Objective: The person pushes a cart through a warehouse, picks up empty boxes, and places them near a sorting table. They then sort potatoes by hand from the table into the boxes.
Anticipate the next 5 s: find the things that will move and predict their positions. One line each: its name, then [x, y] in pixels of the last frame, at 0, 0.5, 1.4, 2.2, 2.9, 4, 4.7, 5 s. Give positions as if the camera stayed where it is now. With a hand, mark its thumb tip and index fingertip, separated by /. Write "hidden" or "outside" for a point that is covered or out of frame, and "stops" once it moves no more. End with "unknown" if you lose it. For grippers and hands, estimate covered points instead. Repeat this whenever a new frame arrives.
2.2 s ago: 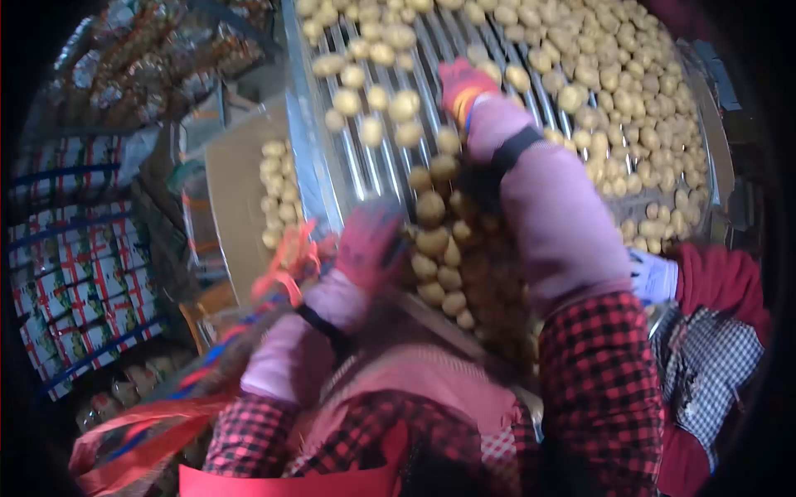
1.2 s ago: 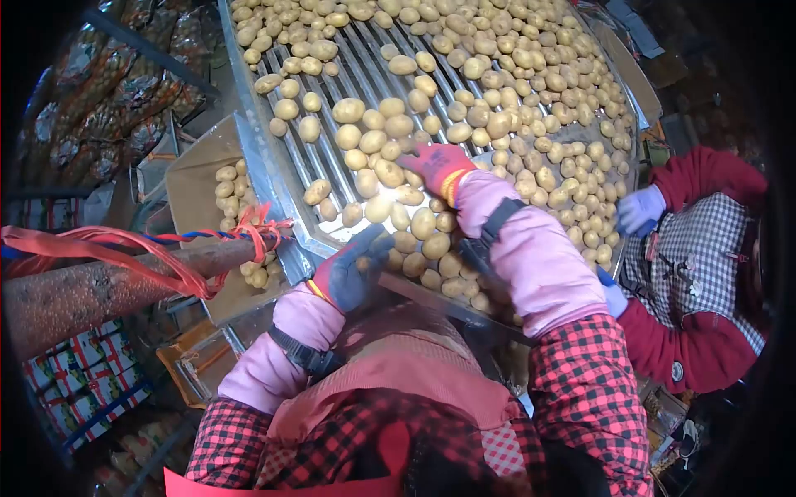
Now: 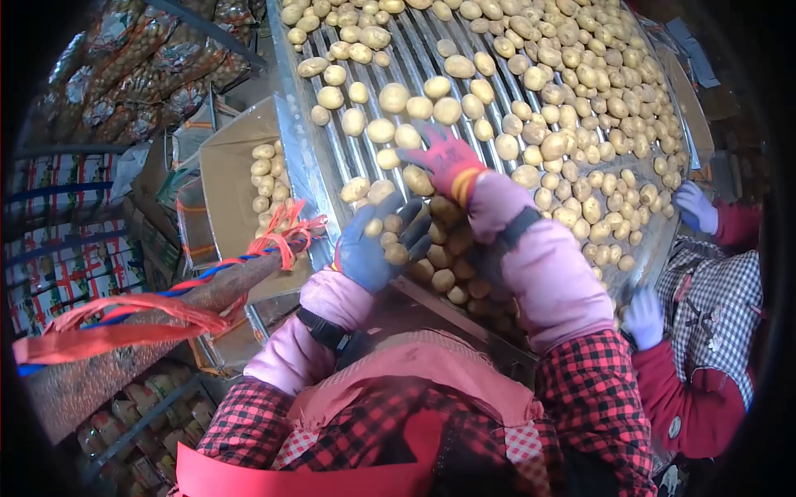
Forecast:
handful of small yellow potatoes: [388, 237] [403, 257] [233, 331] hidden hidden hidden hidden hidden
left hand: [367, 207]/[400, 191] [407, 264]/[425, 243] [225, 330]/[233, 322] [483, 309]/[502, 282] [455, 294]/[465, 278] [440, 258]/[459, 239] [441, 273]/[460, 269] [427, 252]/[453, 252]
right hand: [428, 169]/[408, 156] [411, 240]/[405, 215] [376, 355]/[372, 331] [489, 357]/[521, 335] [550, 242]/[555, 226] [580, 258]/[590, 238] [499, 252]/[497, 227] [504, 232]/[503, 213]

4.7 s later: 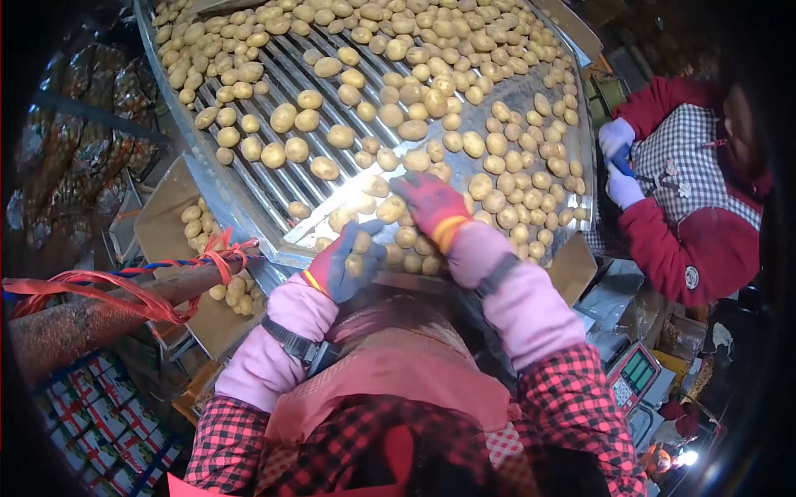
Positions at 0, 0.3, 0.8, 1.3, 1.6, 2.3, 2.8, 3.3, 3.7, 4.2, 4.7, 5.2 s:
handful of small yellow potatoes: [357, 255] [358, 242] [351, 236] [346, 229] [405, 265] [231, 424] hidden hidden hidden hidden hidden hidden
large round potato: hidden hidden hidden hidden hidden hidden hidden hidden hidden hidden [362, 210] [325, 296]
left hand: [367, 239]/[386, 232] [347, 225]/[372, 218] [356, 222]/[375, 200] [340, 221]/[361, 196] [421, 264]/[442, 232] [217, 420]/[217, 408] [265, 334]/[282, 312] [329, 222]/[314, 189] [320, 211]/[306, 184] [340, 227]/[327, 187] [361, 198]/[361, 172] [337, 281]/[348, 269]
right hand: [418, 204]/[406, 182] [416, 186]/[408, 170] [408, 199]/[409, 166] [404, 173]/[400, 162] [404, 235]/[399, 213] [142, 295]/[141, 306] [407, 301]/[404, 275] [466, 149]/[485, 117] [409, 29]/[426, 9] [357, 179]/[352, 149] [385, 175]/[383, 156] [382, 102]/[382, 88]

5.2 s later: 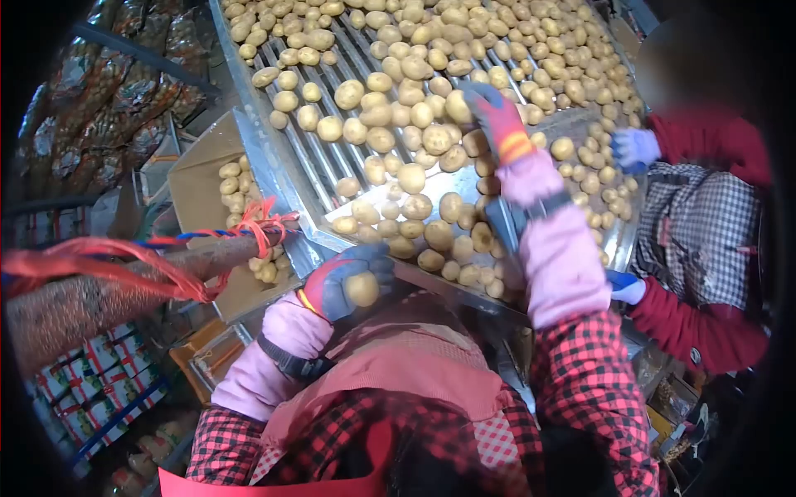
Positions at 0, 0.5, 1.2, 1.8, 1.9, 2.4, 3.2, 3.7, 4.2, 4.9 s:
large round potato: [362, 290] [368, 297] [230, 266] hidden hidden hidden hidden hidden hidden hidden
large oval potato: [459, 107] [380, 255] [225, 245] hidden hidden hidden hidden hidden hidden hidden
left hand: [378, 277]/[391, 266] [354, 244]/[399, 249] [212, 257]/[233, 248] [470, 254]/[481, 221] [473, 176]/[472, 143] [399, 226]/[399, 186] [374, 204]/[363, 167] [370, 201]/[359, 170] [350, 290]/[353, 255] [288, 337]/[292, 312]
right hand: [458, 102]/[459, 88] [424, 161]/[436, 126] [475, 317]/[492, 286] [503, 331]/[517, 309] [505, 338]/[517, 316] [488, 224]/[506, 185] [541, 102]/[540, 85] [542, 104]/[541, 87] [374, 285]/[369, 240] [367, 333]/[358, 304]

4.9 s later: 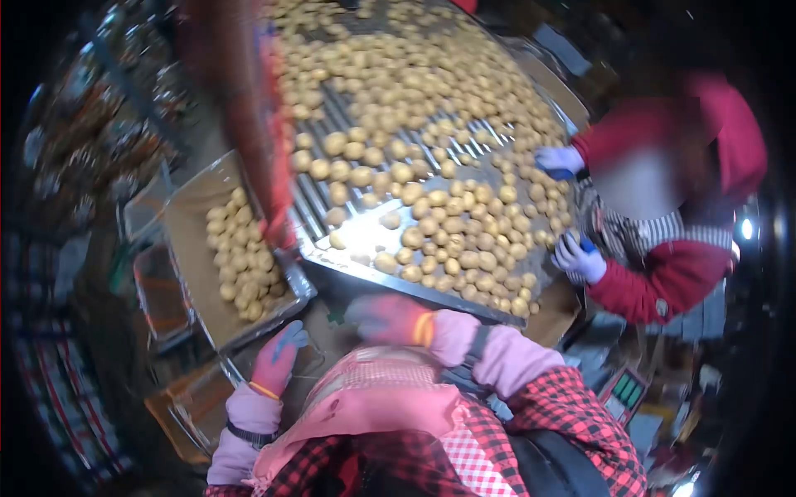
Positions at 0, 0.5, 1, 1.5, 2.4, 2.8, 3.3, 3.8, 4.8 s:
handful of small yellow potatoes: hidden hidden [428, 185] [400, 201] [408, 209] [331, 339] [257, 332] [193, 378] hidden
large yellow potato: hidden hidden hidden hidden [425, 190] [335, 311] [252, 299] hidden hidden
left hand: [293, 340]/[294, 320] [410, 246]/[411, 230] [430, 174]/[440, 177] [412, 189]/[417, 180] [418, 186]/[433, 192] [327, 311]/[348, 319] [242, 312]/[268, 313] [177, 353]/[190, 345] [402, 240]/[398, 213]
right hand: [368, 328]/[357, 304] [480, 192]/[487, 174] [448, 174]/[449, 158] [453, 142]/[454, 138] [423, 194]/[412, 174] [323, 287]/[318, 297] [347, 297]/[343, 303] [400, 316]/[391, 320] [511, 281]/[523, 264]

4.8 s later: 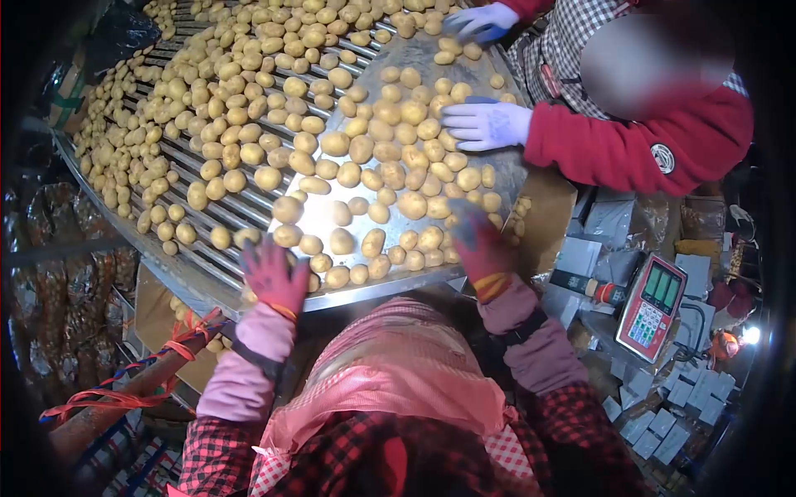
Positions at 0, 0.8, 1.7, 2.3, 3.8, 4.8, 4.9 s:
handful of yellow potatoes: hidden [296, 277] [277, 369] [268, 339] hidden hidden hidden
left hand: [300, 260]/[278, 235] [274, 271]/[301, 252] [243, 365]/[262, 343] [255, 330]/[266, 309] [242, 266]/[221, 247] [254, 269]/[228, 245] [249, 270]/[225, 246]
right hand: [455, 234]/[460, 207] [380, 221]/[368, 194] [282, 329]/[273, 314] [285, 263]/[279, 243] [179, 96]/[184, 73] [241, 107]/[219, 111] [249, 108]/[232, 115]

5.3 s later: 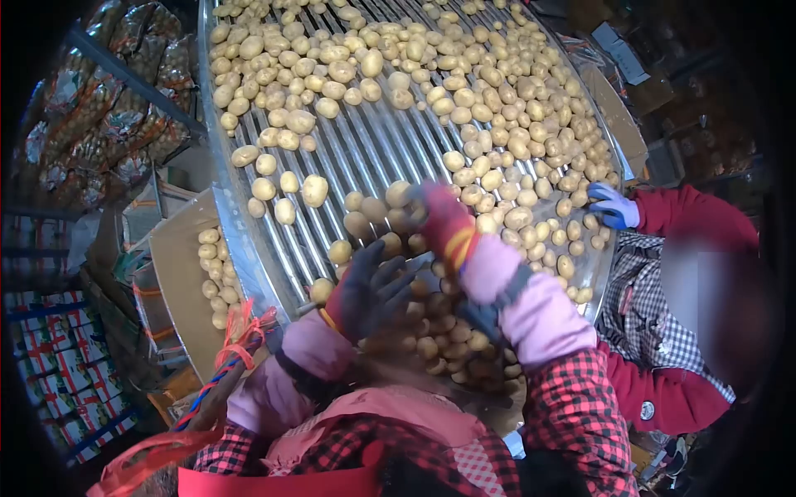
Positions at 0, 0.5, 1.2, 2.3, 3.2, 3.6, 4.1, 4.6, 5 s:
handful of small yellow potatoes: hidden [334, 316] [337, 317] [340, 345] [348, 350] [383, 336] [317, 385] [208, 415] hidden
left hand: [373, 263]/[390, 249] [326, 297]/[342, 290] [332, 300]/[351, 290] [340, 330]/[357, 313] [355, 340]/[371, 331] [393, 333]/[404, 316] [338, 393]/[342, 376] [194, 405]/[201, 399] [224, 391]/[233, 384]
right hand: [417, 207]/[415, 190] [451, 120]/[455, 104] [451, 144]/[437, 134] [416, 297]/[424, 269] [500, 176]/[515, 153] [449, 316]/[470, 283] [385, 292]/[382, 261] [464, 413]/[475, 395] [432, 356]/[457, 331]

